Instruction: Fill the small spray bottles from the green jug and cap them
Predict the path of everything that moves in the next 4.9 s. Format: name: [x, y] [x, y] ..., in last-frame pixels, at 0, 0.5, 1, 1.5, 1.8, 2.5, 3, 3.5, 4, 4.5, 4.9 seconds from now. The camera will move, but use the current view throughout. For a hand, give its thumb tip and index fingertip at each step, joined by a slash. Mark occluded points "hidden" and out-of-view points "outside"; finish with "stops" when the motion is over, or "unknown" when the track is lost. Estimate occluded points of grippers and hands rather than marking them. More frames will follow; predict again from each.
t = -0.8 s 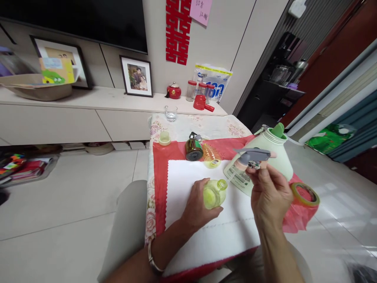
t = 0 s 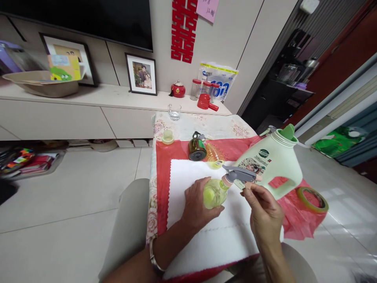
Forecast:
grey and pink trigger spray head: [240, 175] [237, 168] [234, 178] [232, 182] [230, 182] [229, 183] [226, 182] [225, 182] [223, 183] [221, 183] [221, 185]
left hand: [217, 208]/[209, 179] [217, 207]/[208, 180] [217, 210]/[208, 179] [224, 192]/[220, 179] [222, 189]/[221, 182] [221, 191]/[220, 184] [219, 187]/[219, 183] [217, 187]/[217, 181] [216, 185]/[217, 178] [216, 191]/[220, 182] [221, 191]/[219, 182]
right hand: [246, 191]/[249, 184] [246, 185]/[248, 184] [240, 195]/[242, 197] [238, 202]/[240, 204] [237, 202]/[239, 204] [236, 205]/[237, 203] [226, 189]/[222, 180] [221, 189]/[218, 186] [218, 191]/[217, 183] [214, 189]/[222, 190] [216, 192]/[221, 189]

